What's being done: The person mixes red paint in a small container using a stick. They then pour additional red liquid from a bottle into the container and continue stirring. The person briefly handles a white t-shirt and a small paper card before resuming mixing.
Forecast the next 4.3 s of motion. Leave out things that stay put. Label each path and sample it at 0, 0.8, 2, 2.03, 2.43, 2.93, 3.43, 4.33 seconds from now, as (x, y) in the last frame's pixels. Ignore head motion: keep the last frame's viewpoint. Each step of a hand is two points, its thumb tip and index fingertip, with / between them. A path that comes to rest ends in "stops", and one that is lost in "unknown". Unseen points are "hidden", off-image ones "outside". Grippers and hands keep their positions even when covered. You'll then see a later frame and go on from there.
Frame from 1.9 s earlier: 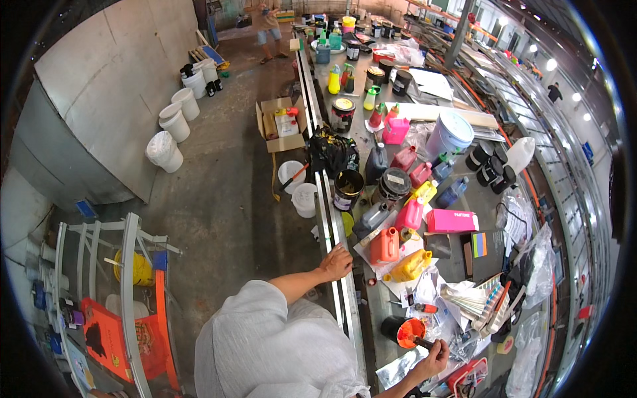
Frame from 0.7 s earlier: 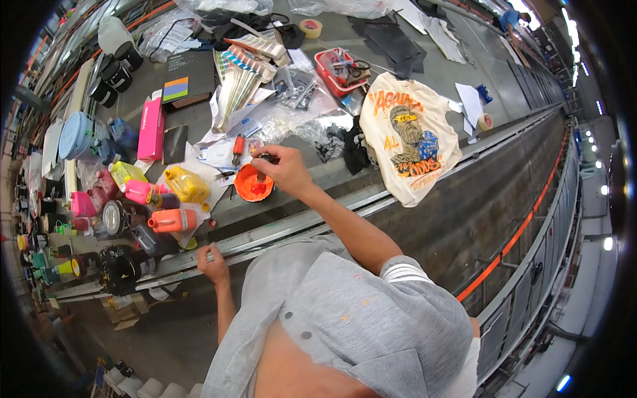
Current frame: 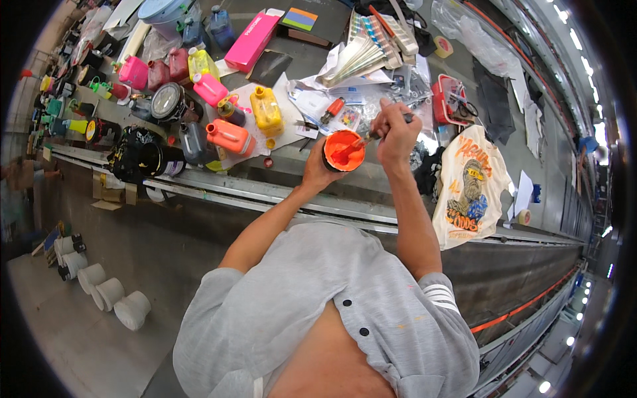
long palette knife with dark handle: (370, 136) (363, 141) (344, 148) (345, 148) (342, 143) (355, 143) (359, 136) (363, 130)
left hand: (348, 173)/(331, 137) (346, 174)/(335, 136) (339, 172)/(337, 132) (338, 173)/(337, 132) (352, 171)/(327, 135) (346, 176)/(344, 138) stops
right hand: (385, 102)/(387, 121) (367, 114)/(369, 134) (332, 141)/(335, 144) (339, 138)/(342, 142) (338, 121)/(347, 136) (348, 123)/(354, 135) (356, 113)/(360, 127) (354, 112)/(357, 122)

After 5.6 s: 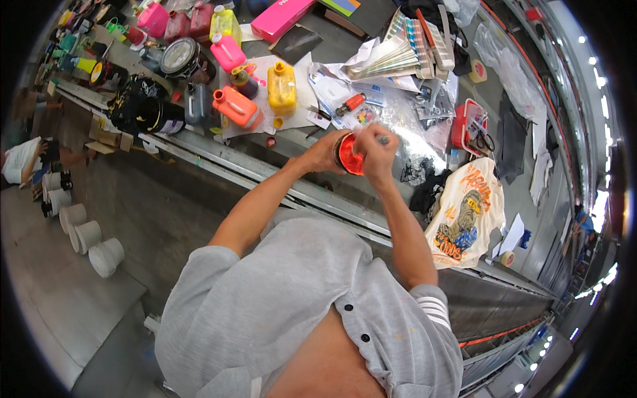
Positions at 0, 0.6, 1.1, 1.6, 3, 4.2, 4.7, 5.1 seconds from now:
small black tub of orange-red paint: (352, 154) (348, 157) (347, 151) (363, 143) (359, 152) stops
long palette knife with dark handle: (367, 147) (350, 152) (366, 140) (378, 141) (389, 140) (376, 144) (372, 150) (388, 142)
left hand: (349, 172)/(356, 137) (345, 173)/(355, 143) (349, 175)/(359, 146) (358, 172)/(346, 124) (349, 171)/(354, 134) (354, 179)/(355, 134) (347, 174)/(360, 141) (348, 178)/(363, 140)
right hand: (374, 123)/(376, 139) (340, 130)/(347, 138) (362, 128)/(362, 131) (399, 114)/(402, 133) (387, 122)/(389, 137) (386, 126)/(385, 138) (374, 135)/(378, 146) (391, 125)/(394, 139)

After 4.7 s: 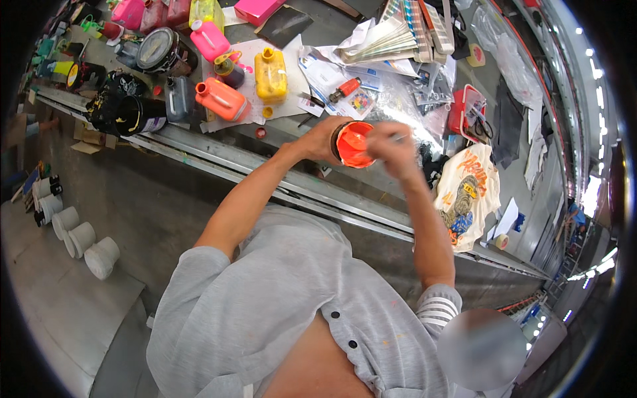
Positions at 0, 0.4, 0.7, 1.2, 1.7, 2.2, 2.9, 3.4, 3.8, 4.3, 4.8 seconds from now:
long palette knife with dark handle: (375, 143) (393, 137) (397, 134) (360, 128) (377, 145) (361, 132) (376, 139) (367, 156) (360, 152) (398, 144) (369, 153)
left hand: (345, 164)/(358, 129) (346, 168)/(361, 128) (346, 161)/(357, 130) (342, 167)/(341, 119) (343, 162)/(356, 123) (344, 159)/(358, 124) (352, 161)/(342, 118) (330, 157)/(360, 129) (359, 166)/(346, 124) (352, 167)/(358, 129) (347, 166)/(363, 134)
right hand: (377, 127)/(382, 140) (397, 118)/(399, 133) (394, 118)/(397, 134) (339, 121)/(346, 124) (373, 138)/(379, 150) (362, 120)/(363, 129) (384, 124)/(381, 138) (357, 168)/(364, 168) (350, 144)/(353, 144) (408, 127)/(412, 142) (376, 134)/(381, 149)

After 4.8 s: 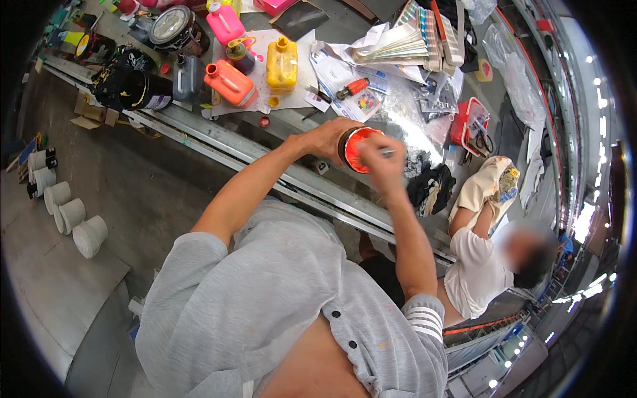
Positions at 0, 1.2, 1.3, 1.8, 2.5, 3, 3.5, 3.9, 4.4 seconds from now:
small black tub of orange-red paint: (361, 149) (349, 145) (354, 150) (359, 148) (356, 150) (352, 144) (346, 146) (356, 151) (358, 148)
long palette knife with dark handle: (372, 151) (375, 121) (356, 139) (390, 153) (384, 140) (362, 136) (392, 140) (397, 136) (389, 154)
left hand: (346, 164)/(366, 134) (342, 169)/(348, 118) (350, 166)/(352, 123) (344, 168)/(359, 127) (342, 167)/(363, 131) (335, 164)/(334, 123) (346, 164)/(358, 134) (341, 166)/(357, 131) (348, 167)/(355, 127)
right hand: (380, 133)/(384, 148) (381, 109)/(385, 119) (339, 136)/(348, 138) (393, 137)/(396, 152) (391, 128)/(394, 142) (340, 127)/(347, 131) (377, 132)/(379, 143) (403, 122)/(404, 136) (413, 144)/(408, 160)

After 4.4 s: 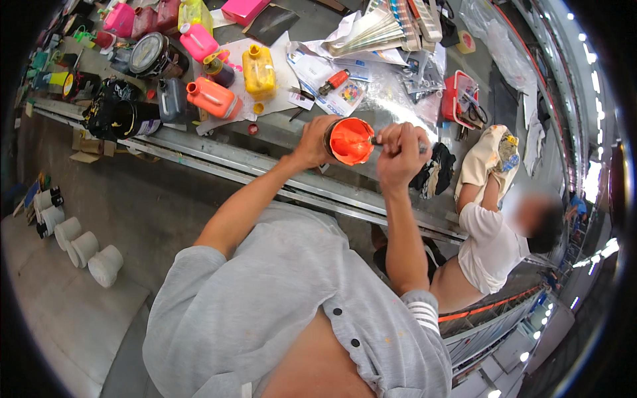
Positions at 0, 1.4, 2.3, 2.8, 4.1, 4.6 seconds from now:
long palette knife with dark handle: (375, 140) (368, 157) (372, 207) (332, 219) (327, 195) (337, 211)
right hand: (398, 126)/(396, 143) (357, 196)/(345, 198) (363, 244)/(352, 245) (331, 234)/(315, 235) (307, 221)/(323, 218) (316, 242)/(319, 233)

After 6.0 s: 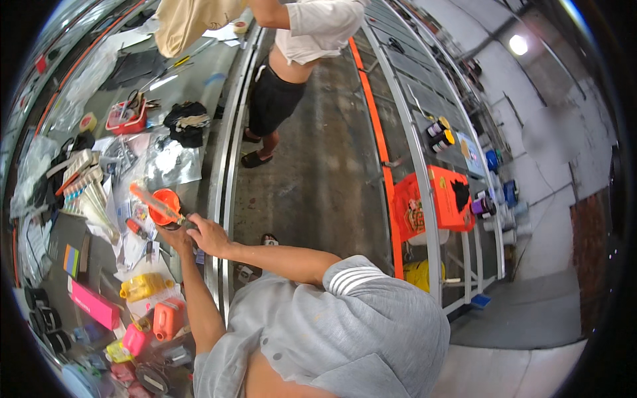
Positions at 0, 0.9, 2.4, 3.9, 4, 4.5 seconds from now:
small black tub of orange-red paint: (165, 209) (201, 206) (202, 200) (195, 202) (193, 201) (173, 213)
long palette knife with dark handle: (166, 210) (242, 186) (246, 208) (215, 205) (195, 196) (166, 208)
left hand: (186, 215)/(158, 209) (204, 219)/(176, 205) (204, 217)/(179, 197) (198, 218)/(175, 197) (197, 220)/(173, 198) (191, 230)/(167, 213)
right hand: (191, 231)/(192, 217) (270, 198)/(272, 201) (277, 203)/(274, 193) (213, 203)/(224, 205) (198, 194)/(212, 194) (173, 214)/(172, 211)

